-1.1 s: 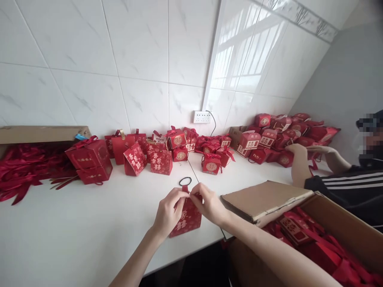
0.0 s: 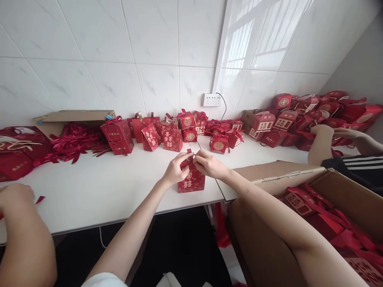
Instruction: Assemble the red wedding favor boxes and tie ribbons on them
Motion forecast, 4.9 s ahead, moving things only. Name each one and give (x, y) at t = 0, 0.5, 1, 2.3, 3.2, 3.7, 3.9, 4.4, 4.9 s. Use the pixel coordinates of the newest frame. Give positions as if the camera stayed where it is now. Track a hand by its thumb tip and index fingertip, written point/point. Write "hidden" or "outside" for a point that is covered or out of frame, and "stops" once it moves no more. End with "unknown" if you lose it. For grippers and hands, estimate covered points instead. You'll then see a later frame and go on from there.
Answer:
left hand: (186, 165)/(195, 154) (188, 163)/(195, 153) (188, 162)/(188, 150) (188, 162)/(189, 157) (189, 162)/(191, 161) (188, 163)/(194, 158) (189, 162)/(194, 158) (190, 163)/(187, 162) (192, 161)/(187, 160)

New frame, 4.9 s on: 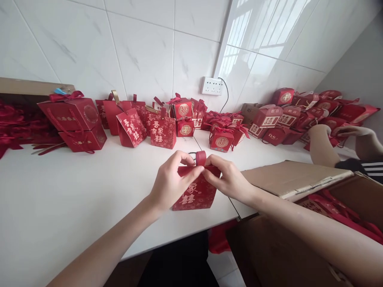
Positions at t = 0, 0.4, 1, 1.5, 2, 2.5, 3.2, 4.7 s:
red floral favor bag with loop handle: (195, 190) (196, 189) (196, 188) (195, 190) (195, 190) (205, 155) (251, 203) (306, 281)
left hand: (199, 167)/(191, 166) (197, 164)/(200, 165) (195, 168)/(205, 160) (194, 169)/(197, 153) (194, 173)/(191, 171) (188, 174)/(180, 150) (211, 182)/(207, 185) (259, 278)/(245, 234)
right hand: (205, 171)/(206, 174) (204, 170)/(203, 171) (205, 171)/(203, 172) (205, 169)/(206, 175) (206, 170)/(202, 173) (231, 139)/(232, 142) (244, 180)/(247, 188) (327, 210)/(327, 224)

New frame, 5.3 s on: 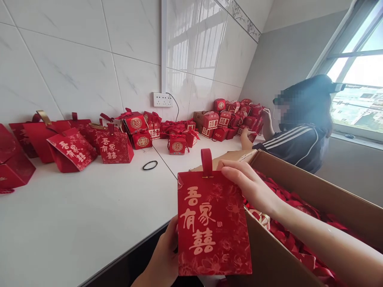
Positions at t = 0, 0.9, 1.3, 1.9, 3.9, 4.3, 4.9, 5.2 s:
red floral favor bag with loop handle: (212, 223) (261, 181) (272, 243) hidden hidden hidden hidden hidden
red hexagonal favor box with ribbon bow: (6, 145) hidden hidden hidden outside hidden (159, 190) (161, 191)
left hand: (197, 236)/(192, 219) (249, 222)/(236, 198) (249, 244)/(251, 246) (259, 233)/(260, 216) outside (70, 173)/(4, 152) (145, 202)/(151, 191) (150, 180)/(153, 180)
right hand: (217, 167)/(226, 183) (310, 215)/(278, 184) outside/(287, 222) unknown

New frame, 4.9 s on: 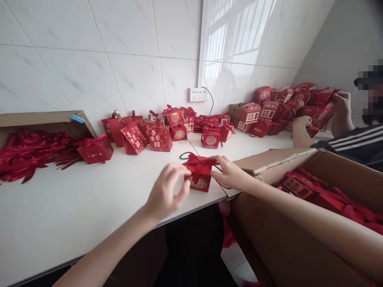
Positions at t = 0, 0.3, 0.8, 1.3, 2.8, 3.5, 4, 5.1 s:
red hexagonal favor box with ribbon bow: (199, 173) (200, 174) (201, 175) (200, 180) (201, 183) (201, 185) (202, 185) (263, 181)
left hand: (188, 181)/(192, 173) (189, 165)/(191, 165) (196, 158)/(199, 157) (200, 164)/(204, 164) (192, 162)/(187, 167) (187, 168)/(179, 179) (195, 172)/(189, 177) (209, 161)/(211, 169)
right hand: (210, 172)/(207, 159) (202, 191)/(192, 170) (204, 177)/(200, 172) (205, 179)/(205, 184) (205, 161)/(216, 167) (208, 173)/(223, 177) (208, 188)/(206, 162) (291, 174)/(267, 171)

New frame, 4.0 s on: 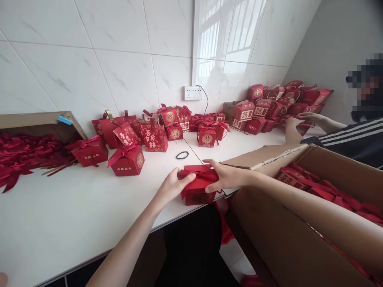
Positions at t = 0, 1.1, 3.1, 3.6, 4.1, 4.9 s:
red hexagonal favor box with ribbon bow: (199, 186) (260, 179) hidden hidden hidden hidden
red hexagonal favor box with ribbon bow: (127, 160) (127, 160) (127, 160) (155, 172) (192, 182) (193, 187)
left hand: (192, 172)/(186, 178) (206, 161)/(209, 169) (176, 154)/(169, 141) (163, 176)/(146, 168) (184, 156)/(178, 162) (182, 164)/(181, 170)
right hand: (206, 188)/(203, 162) (288, 171)/(263, 169) (260, 177)/(258, 175) (195, 200)/(195, 190) (198, 162)/(206, 165) (198, 168)/(205, 174)

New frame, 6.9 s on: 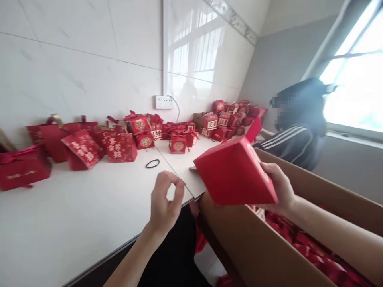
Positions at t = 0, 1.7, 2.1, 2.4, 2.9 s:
red hexagonal favor box with ribbon bow: (24, 168) (12, 171) (23, 176) (108, 186) (165, 188)
left hand: (180, 181)/(184, 187) (52, 176)/(29, 163) (45, 175)/outside (113, 193)/(77, 172) (155, 212)/(154, 191)

